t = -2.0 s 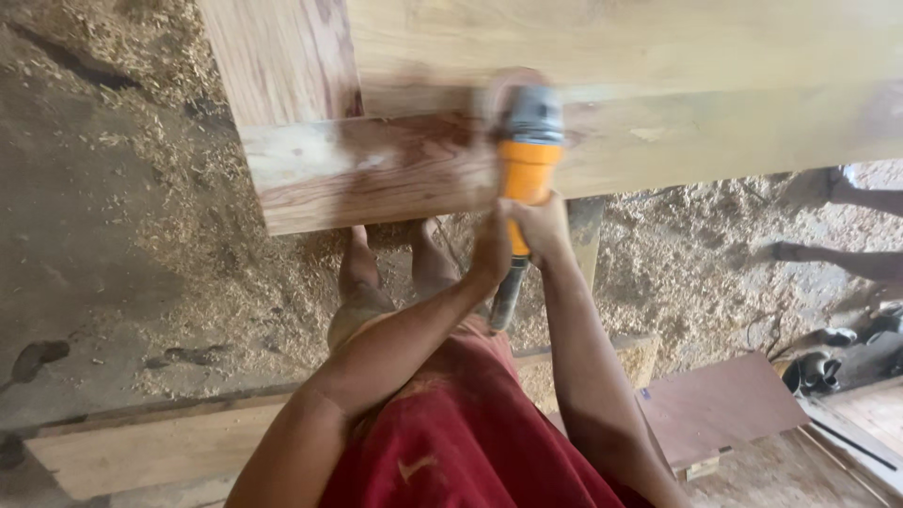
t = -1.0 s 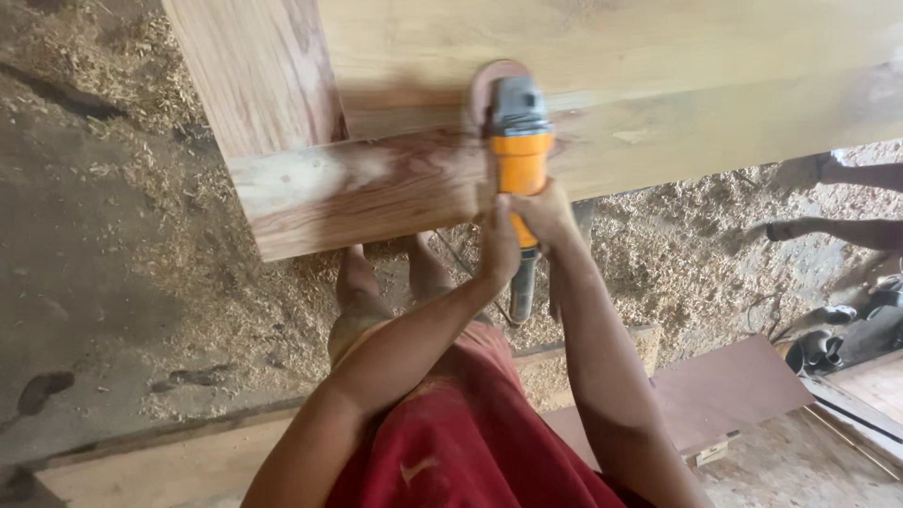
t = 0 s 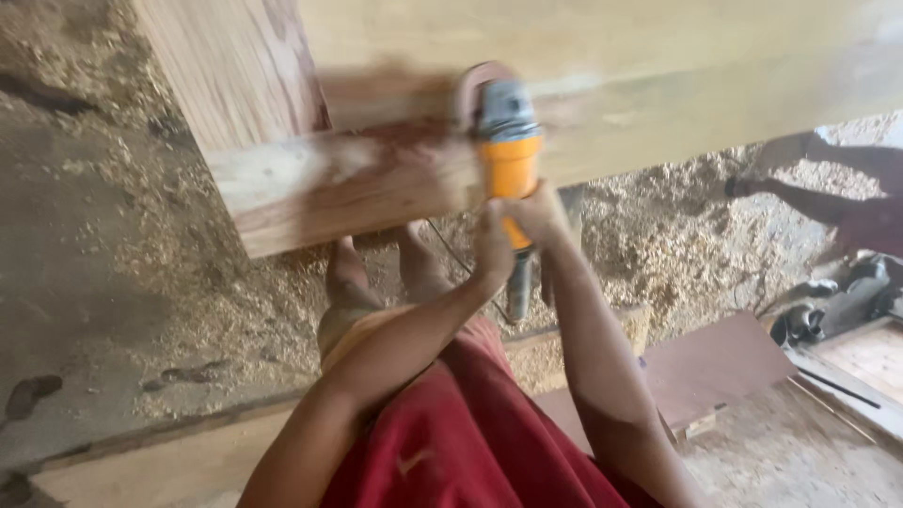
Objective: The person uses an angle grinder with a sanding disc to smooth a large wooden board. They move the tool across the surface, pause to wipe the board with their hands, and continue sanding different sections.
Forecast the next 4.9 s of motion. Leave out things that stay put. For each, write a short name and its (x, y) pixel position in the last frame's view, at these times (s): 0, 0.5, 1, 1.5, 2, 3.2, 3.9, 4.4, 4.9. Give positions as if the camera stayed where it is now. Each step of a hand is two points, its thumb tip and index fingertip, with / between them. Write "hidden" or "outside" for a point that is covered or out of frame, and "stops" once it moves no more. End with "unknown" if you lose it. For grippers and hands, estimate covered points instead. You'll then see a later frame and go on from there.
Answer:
orange angle grinder with sanding disc: (511, 164) (453, 142) (446, 117) (536, 63) (354, 38) (369, 133) (157, 198) (33, 215) (80, 164)
left hand: (490, 202)/(510, 205) (437, 191)/(463, 188) (438, 168)/(455, 155) (510, 100)/(529, 120) (328, 96)/(385, 112) (341, 187)/(383, 192) (281, 311)/(277, 306) (166, 378)/(182, 367) (174, 229)/(181, 229)
right hand: (495, 201)/(499, 189) (443, 191)/(453, 178) (444, 166)/(457, 152) (514, 95)/(514, 95) (343, 87)/(355, 88) (357, 175)/(366, 165) (142, 262)/(166, 225) (39, 250)/(49, 231) (238, 77)/(294, 21)

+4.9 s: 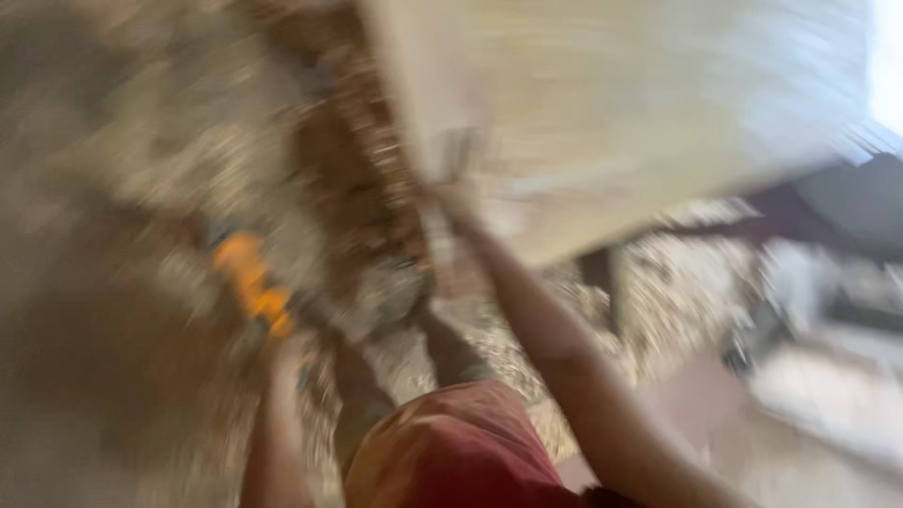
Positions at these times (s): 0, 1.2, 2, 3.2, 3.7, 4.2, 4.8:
orange angle grinder with sanding disc: (244, 265) (202, 214) (217, 212) stops
left hand: (317, 316)/(317, 317) (236, 259)/(224, 271) (363, 241)/(336, 229) (406, 319)/(381, 283) (230, 460)/(199, 449) outside outside
right hand: (414, 181)/(450, 142) (449, 168)/(470, 127) (407, 171)/(453, 125) (471, 261)/(491, 217) (442, 277)/(479, 250) (355, 321)/(391, 291) (118, 254)/(154, 226)

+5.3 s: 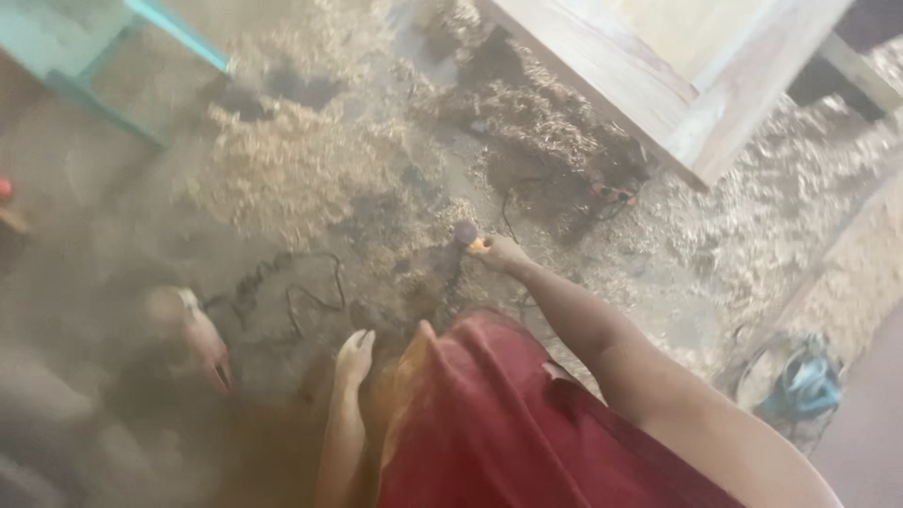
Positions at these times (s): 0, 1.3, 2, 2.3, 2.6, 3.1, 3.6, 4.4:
left hand: (374, 323)/(367, 322) (375, 120)/(369, 80) (512, 45)/(520, 10) (537, 59)/(536, 27) (536, 58)/(531, 31) outside (581, 47)/(580, 14) outside
right hand: (465, 250)/(480, 249) (540, 65)/(496, 41) (575, 71)/(596, 81) (571, 70)/(613, 72) (571, 83)/(613, 79) (572, 75)/(614, 67) (576, 83)/(618, 73) (586, 79)/(627, 81)

